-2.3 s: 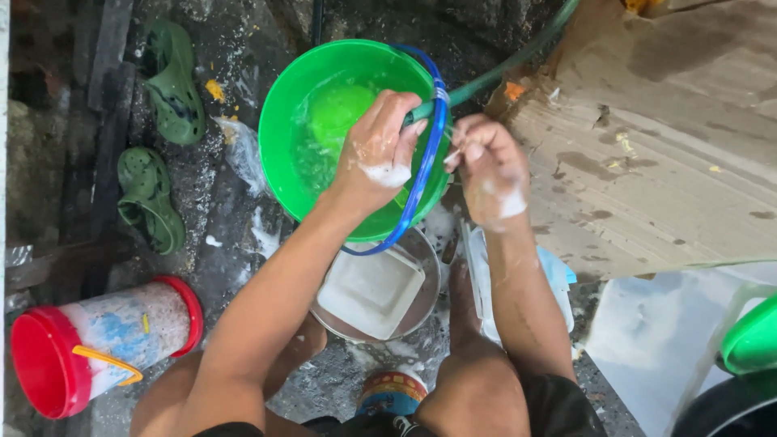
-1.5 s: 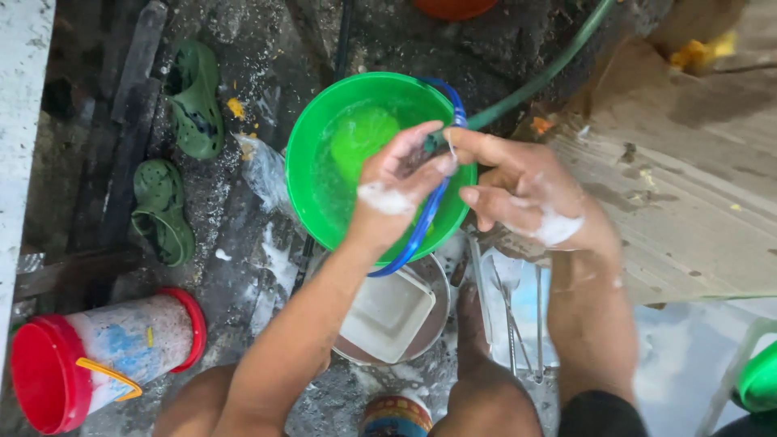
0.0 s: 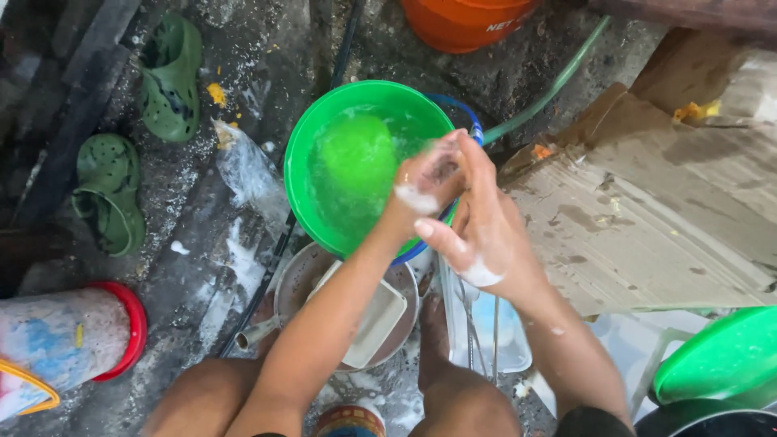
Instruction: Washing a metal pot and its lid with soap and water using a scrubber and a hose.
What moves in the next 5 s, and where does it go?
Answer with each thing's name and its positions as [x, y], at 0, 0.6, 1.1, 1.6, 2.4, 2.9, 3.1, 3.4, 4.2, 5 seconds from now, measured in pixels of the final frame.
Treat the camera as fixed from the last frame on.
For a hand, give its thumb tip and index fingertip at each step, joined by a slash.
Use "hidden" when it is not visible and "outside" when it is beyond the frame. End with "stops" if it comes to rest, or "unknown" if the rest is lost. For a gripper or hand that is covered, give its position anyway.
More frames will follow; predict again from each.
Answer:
green garden hose: [500, 130] [497, 135] [478, 153] [478, 154] [475, 170] [475, 166] [474, 163] [474, 165] [474, 166] [477, 171]
left hand: [469, 172]/[466, 136] [465, 168]/[469, 139] [450, 167]/[459, 152] [457, 163]/[461, 168] [452, 175]/[458, 173] [473, 180]/[463, 170] [470, 181]/[464, 170] [466, 178]/[462, 168] [462, 179]/[464, 180] [466, 185]/[466, 181]
right hand: [421, 224]/[463, 137] [479, 162]/[469, 145] [473, 168]/[477, 164] [469, 163]/[483, 163] [480, 158]/[475, 161] [481, 172]/[474, 159] [481, 170]/[475, 155] [480, 171]/[475, 154] [485, 168]/[480, 156] [492, 180]/[486, 165]

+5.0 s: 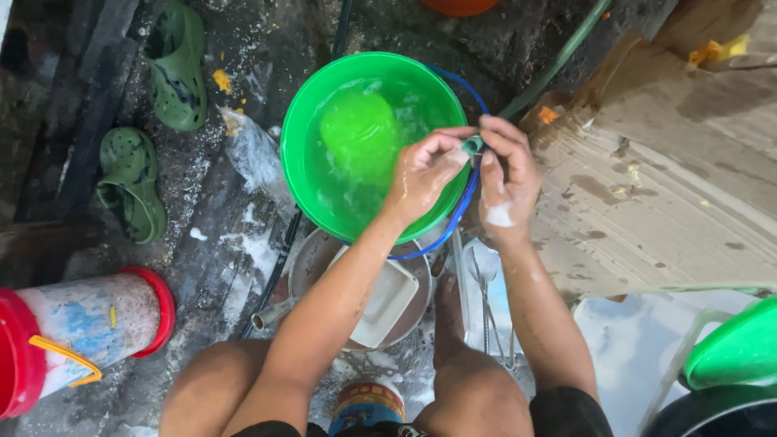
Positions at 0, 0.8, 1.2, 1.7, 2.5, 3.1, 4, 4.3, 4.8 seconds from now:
green garden hose: [476, 143] [488, 137] [487, 129] [486, 124] [483, 110] [484, 114] [490, 120] [487, 108] [485, 104]
left hand: [467, 159]/[467, 155] [478, 175]/[479, 139] [480, 159]/[484, 141] [474, 147]/[480, 125] [454, 142]/[458, 130] [456, 129]/[458, 117] [473, 141]/[455, 136] [451, 145]/[451, 128] [458, 141]/[459, 124]
right hand: [489, 151]/[483, 135] [485, 196]/[493, 169] [469, 193]/[478, 162] [497, 178]/[499, 146] [466, 155]/[484, 111] [463, 159]/[480, 116] [474, 163]/[491, 121] [461, 157]/[482, 110] [466, 151]/[474, 114]

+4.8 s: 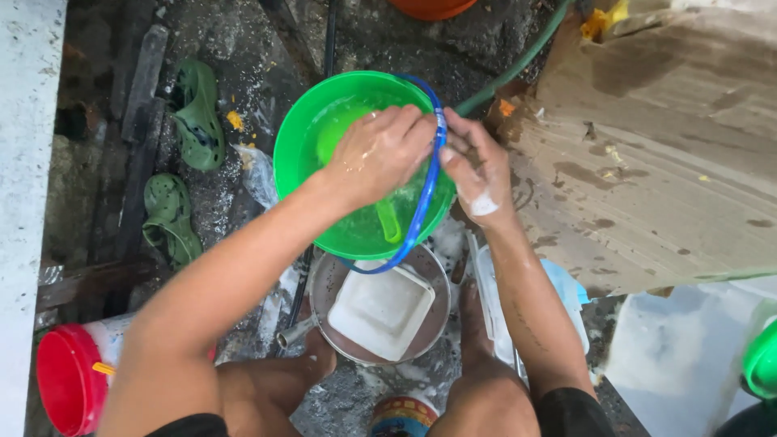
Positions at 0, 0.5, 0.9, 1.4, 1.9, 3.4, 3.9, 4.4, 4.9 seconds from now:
green garden hose: [471, 104] [474, 102] [450, 140] [449, 150] [460, 145] [514, 80] [525, 68] [500, 82] hidden
green bucket with blue handle: [363, 165] [366, 168] [363, 166] [364, 164] [364, 164] [361, 182] [370, 175] [359, 193] [324, 326]
left hand: [431, 147]/[430, 130] [430, 147]/[415, 142] [434, 167]/[421, 160] [428, 189]/[423, 141] [312, 193]/[281, 175] [440, 153]/[444, 150] [479, 121]/[477, 121] [440, 117]/[436, 82] [239, 309]/[233, 318]
right hand: [445, 155]/[449, 117] [437, 159]/[451, 111] [462, 151]/[469, 116] [485, 211]/[493, 176] [495, 267]/[493, 253] [477, 190]/[486, 180] [477, 202]/[482, 200] [486, 201]/[480, 204] [394, 221]/[399, 188]

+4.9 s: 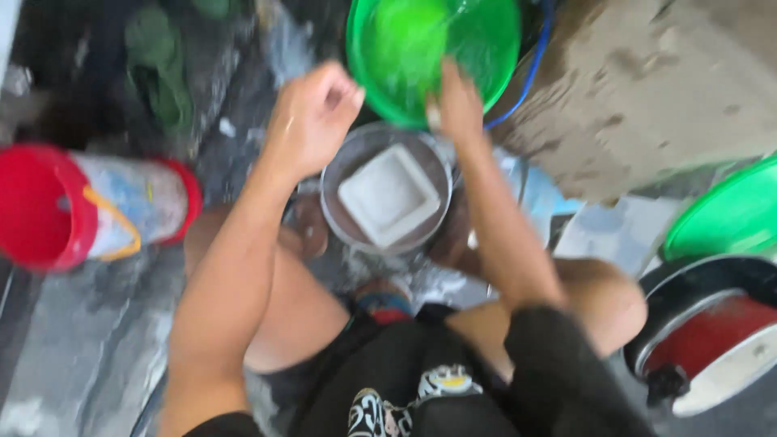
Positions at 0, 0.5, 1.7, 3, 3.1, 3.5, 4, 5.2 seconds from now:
lime green water dipper: [407, 39] [428, 61] [476, 189] [484, 176] [484, 175] [506, 157] [450, 75] [486, 176]
white square plastic container: [388, 195] [388, 195] [403, 184] [396, 194] [423, 208] [412, 202] [412, 192] [402, 182]
left hand: [361, 93]/[347, 105] [364, 167]/[358, 152] [408, 187]/[398, 174] [425, 217]/[422, 212] [418, 200]/[408, 198] [388, 185]/[385, 190] [424, 217]/[415, 211] [428, 217]/[421, 213]
right hand: [435, 95]/[447, 63] [429, 91]/[431, 77] [494, 237]/[497, 244] [492, 243]/[506, 240] [495, 237]/[506, 239] [507, 217]/[517, 216] [467, 98]/[462, 93] [503, 231]/[517, 225]

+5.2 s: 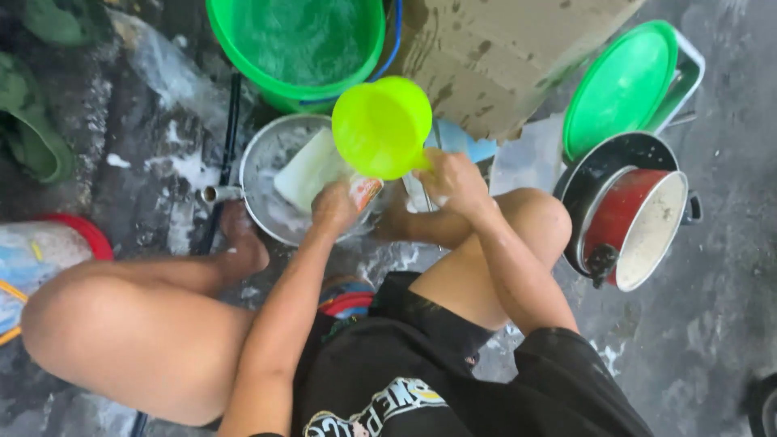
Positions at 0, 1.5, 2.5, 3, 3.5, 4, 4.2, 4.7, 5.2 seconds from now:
lime green water dipper: [381, 126] [380, 125] [340, 149] [339, 144] [344, 134] [337, 145] [338, 148] [359, 143] [240, 99]
white square plastic container: [322, 174] [333, 180] hidden hidden [249, 176] stops
red-rimmed pail with yellow handle: [39, 267] [39, 267] outside outside outside outside outside [3, 205] [78, 245]
round red plastic lid: [92, 238] [92, 238] [92, 238] [92, 238] [69, 269] outside outside outside [8, 280]
left hand: [355, 197]/[348, 196] [257, 174]/[280, 181] outside outside/[22, 178] [130, 288]/[107, 279] outside outside outside [92, 269]/[53, 266]
right hand: [418, 177]/[429, 168] [418, 173]/[427, 179] [367, 183]/[378, 193] [363, 180]/[373, 193] [368, 171]/[380, 185] [364, 179]/[375, 193] [368, 182]/[380, 198] [398, 187]/[402, 192] [304, 150]/[324, 146]

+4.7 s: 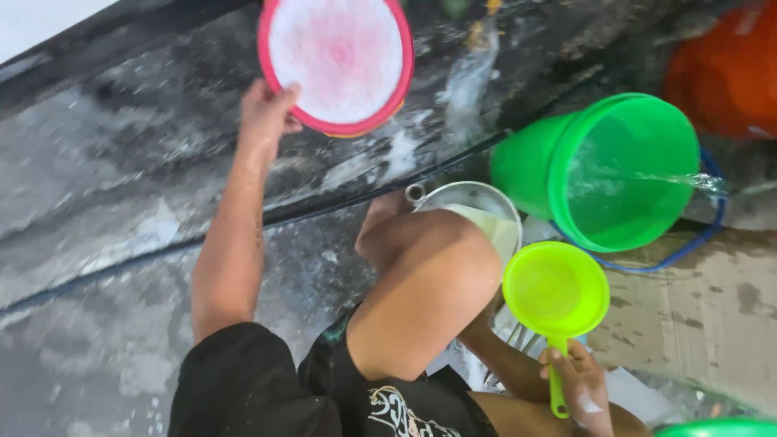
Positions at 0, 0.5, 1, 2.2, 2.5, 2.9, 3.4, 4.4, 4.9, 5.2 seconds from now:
lime green water dipper: [556, 290] [549, 201] [475, 119] [639, 151] [631, 182] [627, 173] [535, 157] [471, 145] [418, 131] [411, 135]
red-rimmed pail with yellow handle: [352, 97] [357, 155] stops
round red plastic lid: [336, 56] [359, 167] stops
left hand: [299, 86]/[292, 86] [325, 176]/[309, 148] [406, 185]/[412, 152] [367, 225]/[375, 218] [387, 220]/[400, 199] [375, 205]/[390, 177] [411, 198]/[417, 169] [398, 197]/[412, 186] [354, 202]/[358, 184] [348, 196]/[347, 164]
right hand: [553, 350]/[549, 355] [550, 277]/[563, 289] [493, 192]/[523, 203] [654, 214]/[654, 231] [633, 232]/[643, 233] [631, 237]/[624, 245] [566, 226]/[572, 242] [520, 204]/[542, 217] [478, 181]/[501, 178] [473, 177]/[491, 171]

